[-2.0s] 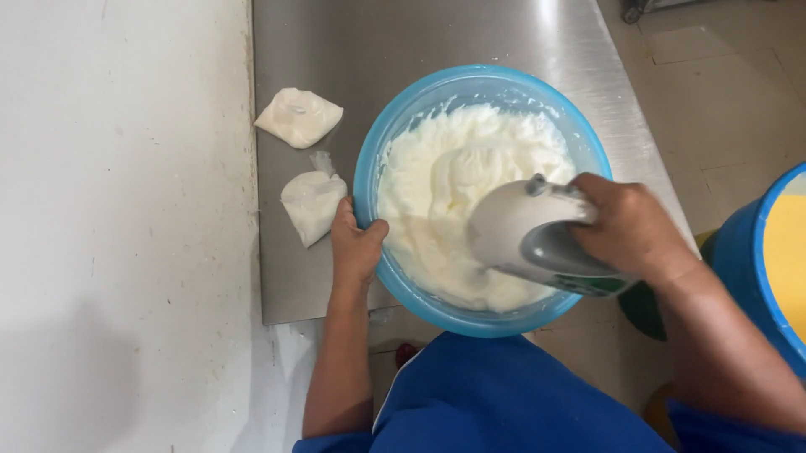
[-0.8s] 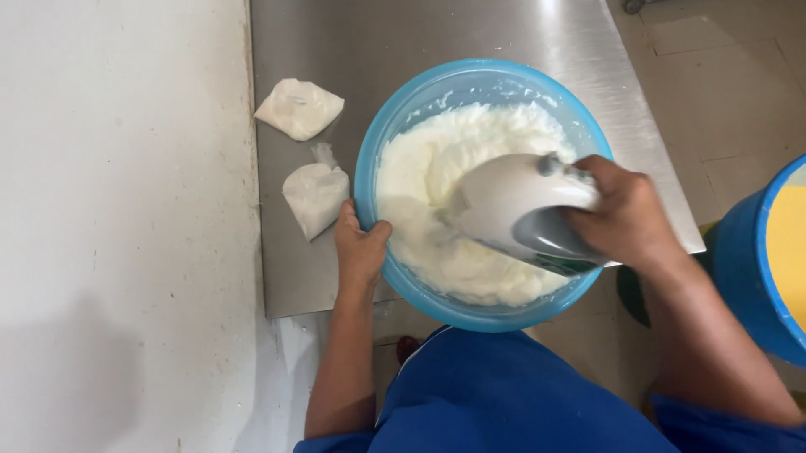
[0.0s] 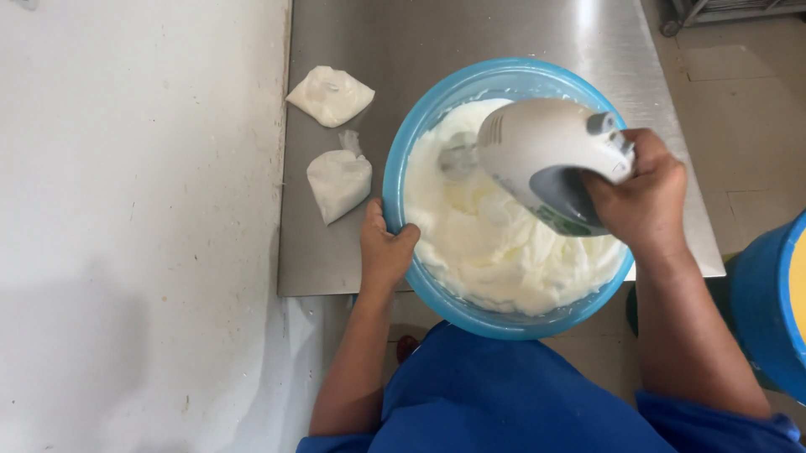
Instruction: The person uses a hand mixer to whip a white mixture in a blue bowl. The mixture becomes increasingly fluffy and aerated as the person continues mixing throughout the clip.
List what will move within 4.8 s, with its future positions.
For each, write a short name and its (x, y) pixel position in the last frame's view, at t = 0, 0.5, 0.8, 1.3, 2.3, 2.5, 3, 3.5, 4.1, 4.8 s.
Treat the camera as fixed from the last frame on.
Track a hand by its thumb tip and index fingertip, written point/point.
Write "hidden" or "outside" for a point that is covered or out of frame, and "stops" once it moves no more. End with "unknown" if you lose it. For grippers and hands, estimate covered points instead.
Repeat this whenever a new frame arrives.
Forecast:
white and grey hand mixer: (554, 164) (641, 202) (628, 261) (662, 244) (632, 236) (630, 182) (646, 189) (556, 204) (608, 238) (653, 298)
left hand: (411, 226)/(401, 219) (413, 224)/(403, 215) (412, 227)/(403, 217) (411, 223)/(405, 202) (411, 227)/(399, 221) (415, 229)/(397, 227) (422, 229)/(401, 229) (419, 228)/(400, 228) (412, 229)/(400, 223) (410, 222)/(401, 210)
right hand: (586, 170)/(613, 146) (673, 207)/(709, 186) (680, 264)/(685, 229) (708, 255)/(736, 228) (687, 246)/(696, 210) (659, 191)/(696, 165) (687, 197)/(721, 175) (595, 216)/(619, 195) (644, 261)/(670, 231) (691, 319)/(713, 294)

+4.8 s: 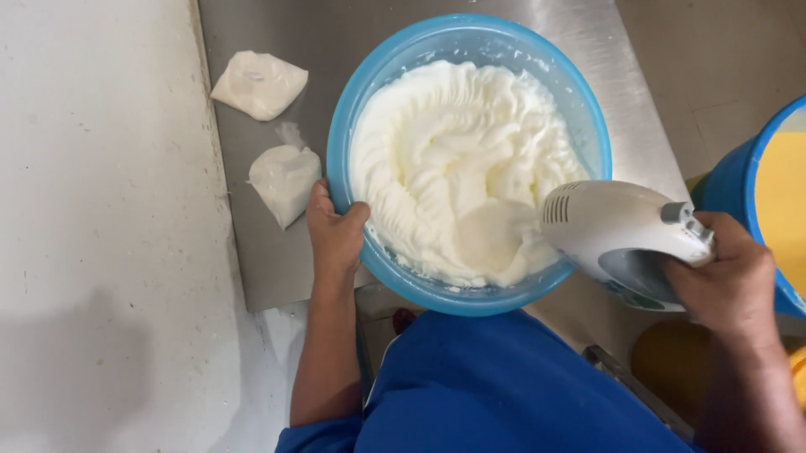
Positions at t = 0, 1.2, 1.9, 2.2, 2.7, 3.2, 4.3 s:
white and grey hand mixer: (623, 239) (619, 209) (544, 183) (510, 116) (503, 140) (608, 235) (596, 219)
left hand: (363, 206)/(351, 194) (365, 198)/(354, 188) (356, 208)/(344, 194) (366, 204)/(360, 208) (367, 136)/(347, 130) (364, 148)/(350, 127) (364, 148)/(347, 121)
right hand: (662, 254)/(682, 226) (648, 217)/(682, 215) (586, 181)/(590, 153) (519, 130)/(557, 93) (513, 158)/(543, 119) (631, 254)/(661, 226) (613, 242)/(643, 211)

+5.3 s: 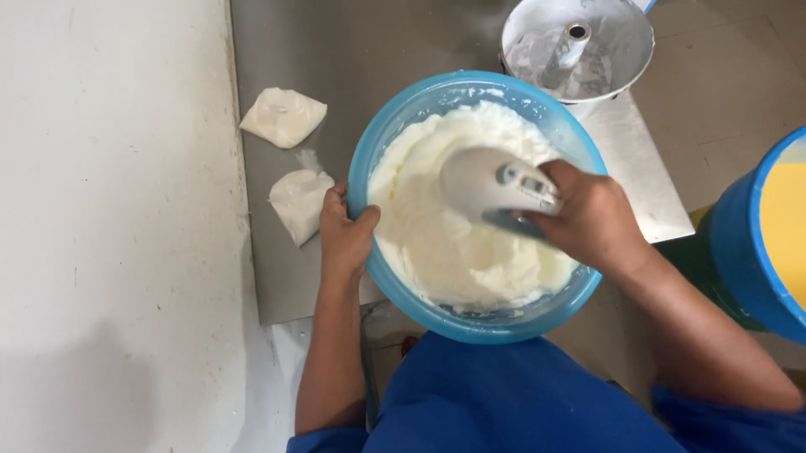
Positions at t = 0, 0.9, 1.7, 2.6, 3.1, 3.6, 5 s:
white and grey hand mixer: (499, 191) (481, 214) (620, 251) (573, 248) (501, 179) (500, 201) (557, 240)
light blue mixing bowl: (479, 206) (460, 204) (466, 218) (446, 220) (450, 201) (433, 180) (432, 176)
left hand: (378, 212)/(359, 186) (356, 215)/(340, 191) (363, 244)/(345, 237) (355, 264)/(352, 259) (346, 189)/(340, 175) (333, 184)/(325, 159) (331, 196)/(323, 171)
right hand: (521, 217)/(533, 175) (494, 224)/(511, 177) (640, 257)/(669, 222) (602, 244)/(619, 206) (502, 190)/(534, 149) (508, 226)/(535, 184) (573, 257)/(594, 224)

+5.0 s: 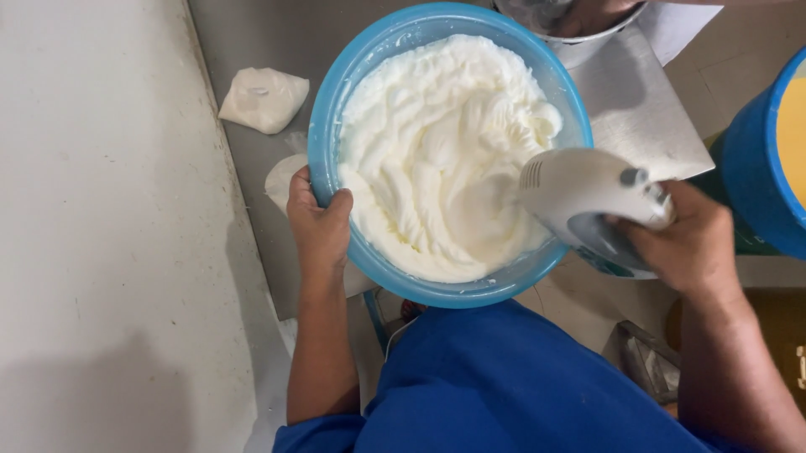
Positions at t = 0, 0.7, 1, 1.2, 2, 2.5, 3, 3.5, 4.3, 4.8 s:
white and grey hand mixer: (594, 208) (497, 141) (561, 99) (526, 75) (578, 163) (539, 116) (544, 162) (524, 169) (581, 144) (561, 100)
light blue mixing bowl: (450, 155) (459, 161) (462, 165) (464, 166) (453, 163) (455, 159) (456, 165) (458, 165) stops
left hand: (343, 192)/(328, 165) (357, 202)/(348, 184) (361, 204)/(350, 183) (362, 206)/(350, 185) (358, 205)/(345, 183) (356, 204)/(344, 184) (360, 208)/(346, 188) (359, 212)/(343, 192) (359, 207)/(344, 188) (361, 206)/(348, 182)
right hand: (615, 224)/(635, 186) (517, 150)/(540, 106) (584, 98)/(619, 74) (545, 72)/(582, 51) (606, 157)/(626, 119) (555, 116)/(588, 71) (613, 126)/(587, 166) (572, 127)/(569, 167) (619, 142)/(621, 99) (593, 91)/(596, 53)

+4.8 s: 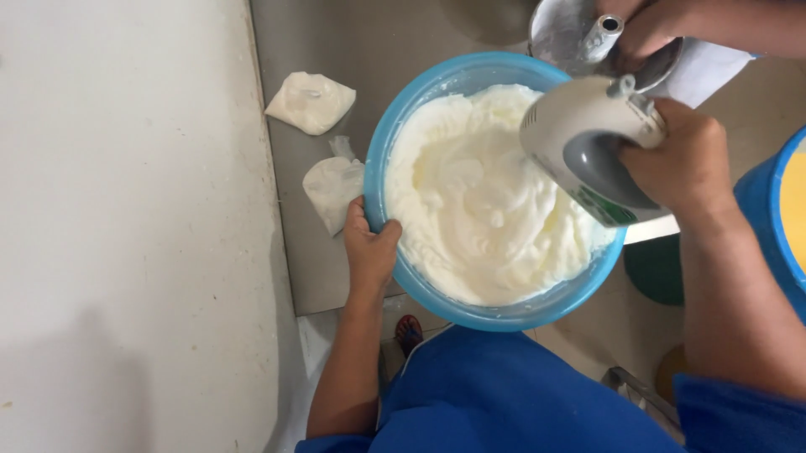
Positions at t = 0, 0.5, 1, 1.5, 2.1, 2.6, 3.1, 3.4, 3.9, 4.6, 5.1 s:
white and grey hand mixer: (594, 147) (513, 181) (538, 209) (560, 228) (610, 182) (561, 117) (592, 228) (577, 217) (624, 250) (621, 244) (625, 133)
right hand: (626, 143)/(632, 110) (542, 180)/(553, 135) (582, 218)/(581, 169) (610, 227)/(595, 180) (649, 179)/(646, 138) (589, 118)/(609, 71) (643, 221)/(639, 178) (618, 239)/(622, 190) (660, 263)/(673, 239) (651, 263)/(664, 237) (651, 136)/(689, 130)

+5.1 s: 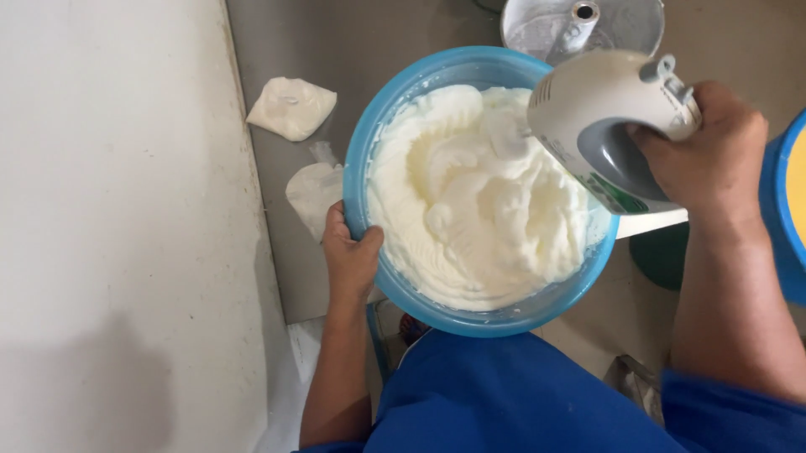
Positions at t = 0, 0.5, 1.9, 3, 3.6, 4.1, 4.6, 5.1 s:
white and grey hand mixer: (612, 128) (493, 156) (496, 157) (513, 215) (563, 168) (582, 250) (621, 245) (621, 243)
light blue mixing bowl: (481, 191) (480, 198) (485, 216) (478, 200) (475, 195) (473, 198) (474, 189) (475, 190)
left hand: (375, 227)/(362, 203) (384, 240)/(371, 210) (392, 241)/(373, 210) (379, 225)/(367, 191) (372, 219)/(364, 196) (367, 222)/(360, 198) stops
right hand: (639, 130)/(679, 123) (518, 165)/(532, 127) (517, 174)/(524, 130) (545, 209)/(540, 162) (605, 157)/(601, 138) (640, 256)/(626, 208) (656, 258)/(674, 234) (655, 253)/(677, 232)

